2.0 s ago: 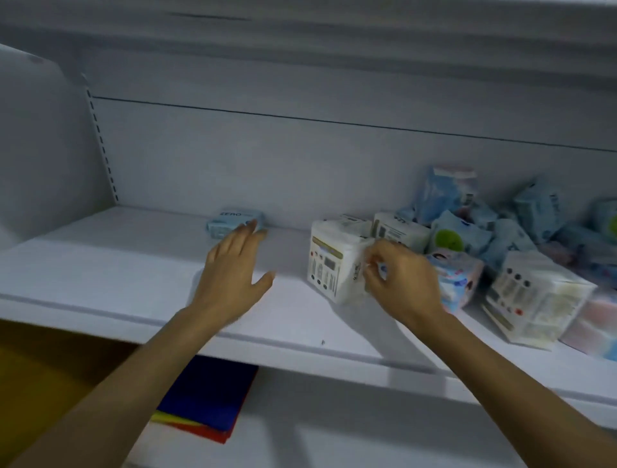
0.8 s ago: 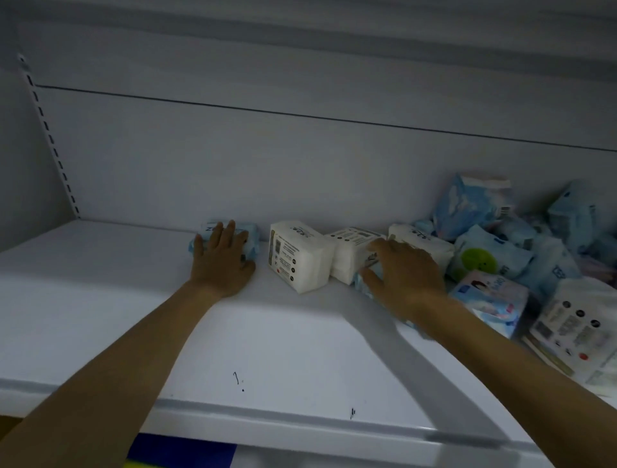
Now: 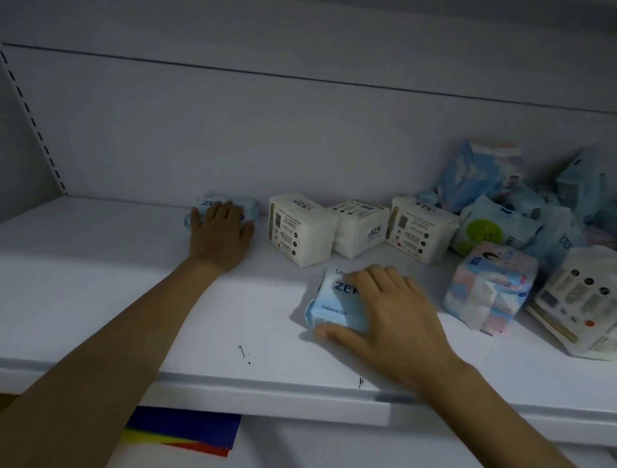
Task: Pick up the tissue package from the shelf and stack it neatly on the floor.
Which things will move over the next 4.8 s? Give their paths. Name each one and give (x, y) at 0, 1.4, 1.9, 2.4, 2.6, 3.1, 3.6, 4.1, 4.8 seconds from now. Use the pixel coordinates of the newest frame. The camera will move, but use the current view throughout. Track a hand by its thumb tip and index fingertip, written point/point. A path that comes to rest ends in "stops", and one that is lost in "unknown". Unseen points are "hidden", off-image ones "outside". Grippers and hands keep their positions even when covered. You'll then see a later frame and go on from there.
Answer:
light blue ZERO tissue pack: (223, 211) outside hidden hidden hidden outside outside outside outside
light blue ZERO tissue pack: (342, 302) (453, 397) outside hidden outside outside outside outside outside
left hand: (247, 221)/(237, 210) outside/(448, 371) unknown
right hand: (316, 326)/(344, 286) (566, 467)/(429, 335) outside unknown

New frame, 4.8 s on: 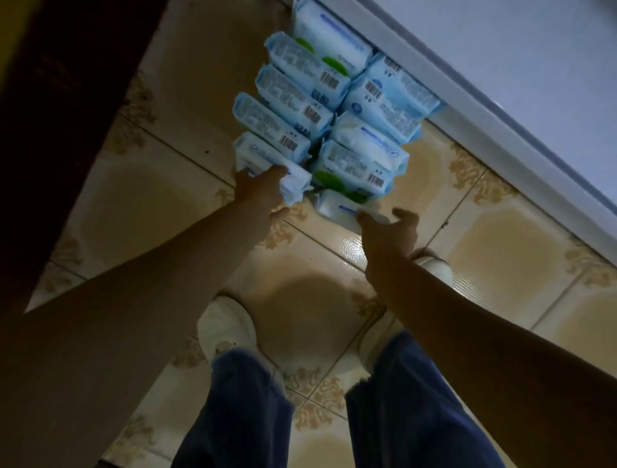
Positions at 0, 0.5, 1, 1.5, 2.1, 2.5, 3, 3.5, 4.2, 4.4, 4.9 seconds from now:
light blue ZERO tissue pack: (347, 210) (342, 193) (342, 193) (342, 193) hidden hidden hidden hidden hidden hidden hidden
left hand: (290, 168)/(264, 170) (274, 175)/(254, 162) (305, 179)/outside unknown
right hand: (361, 212)/(381, 210) (358, 213)/(349, 220) (471, 226)/(554, 90) unknown

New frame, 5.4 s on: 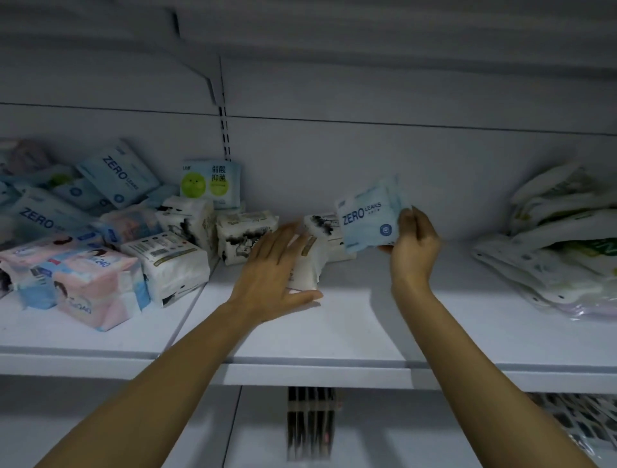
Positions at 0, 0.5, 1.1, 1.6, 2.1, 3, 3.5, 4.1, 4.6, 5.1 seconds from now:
light blue ZERO tissue pack: (369, 216) (175, 221) outside outside outside outside outside hidden hidden outside
light blue ZERO tissue pack: (43, 216) (43, 216) (43, 216) (29, 170) (10, 110) outside outside hidden outside outside
left hand: (322, 293)/(304, 233) (186, 248)/(147, 171) outside outside outside outside unknown
right hand: (406, 213)/(394, 208) (159, 218)/(169, 207) (32, 142)/(43, 140) (55, 222)/(85, 206) (32, 90)/(46, 111) outside unknown

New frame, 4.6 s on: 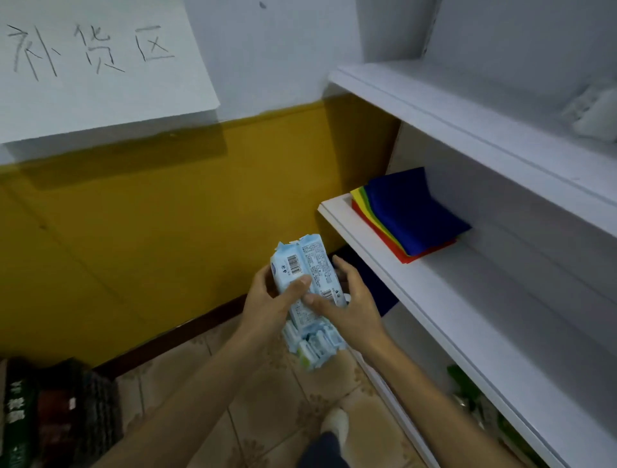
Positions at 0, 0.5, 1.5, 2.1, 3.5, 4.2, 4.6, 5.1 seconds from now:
light blue ZERO tissue pack: (292, 280) (282, 289) (284, 341) (288, 332) (288, 332) hidden hidden hidden
light blue ZERO tissue pack: (321, 270) (301, 288) (300, 360) (302, 353) (302, 353) hidden hidden hidden
left hand: (309, 278)/(289, 261) (285, 289)/(285, 290) (284, 342)/(279, 344) (287, 333)/(286, 333) (357, 191)/(375, 138) outside outside unknown
right hand: (301, 299)/(324, 259) (293, 294)/(299, 286) (299, 368)/(310, 373) (301, 364)/(301, 370) (376, 198)/(404, 156) outside unknown

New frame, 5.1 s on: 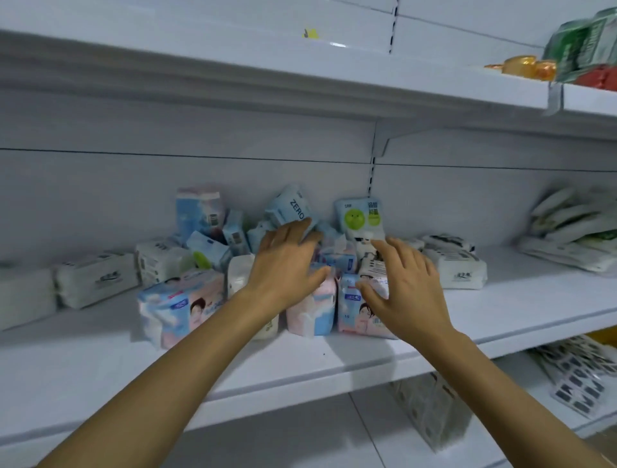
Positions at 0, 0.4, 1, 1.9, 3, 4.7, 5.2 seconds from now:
light blue ZERO tissue pack: (292, 208) (292, 208) (299, 220) (338, 195) hidden outside outside
light blue tissue pack with green face: (360, 218) (360, 218) (358, 216) (358, 172) hidden outside outside
left hand: (329, 263)/(323, 227) (320, 215)/(307, 179) (316, 223)/(294, 194) (343, 205)/(335, 181) unknown
right hand: (362, 280)/(376, 244) (371, 226)/(385, 200) (365, 211)/(377, 202) (357, 183)/(361, 176) unknown

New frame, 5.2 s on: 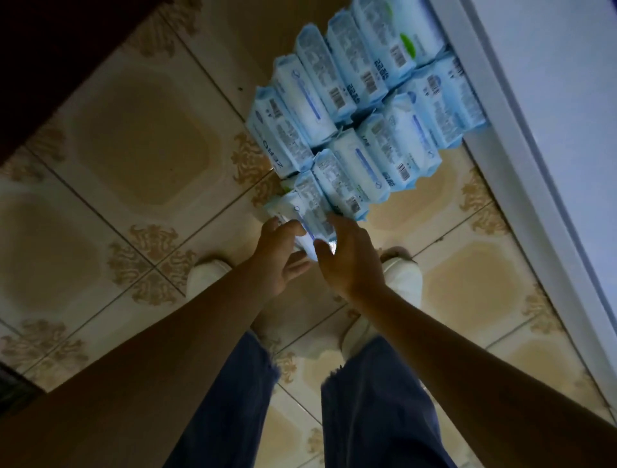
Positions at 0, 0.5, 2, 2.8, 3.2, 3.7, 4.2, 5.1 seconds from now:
light blue ZERO tissue pack: (284, 240) (291, 212) hidden hidden hidden hidden hidden hidden

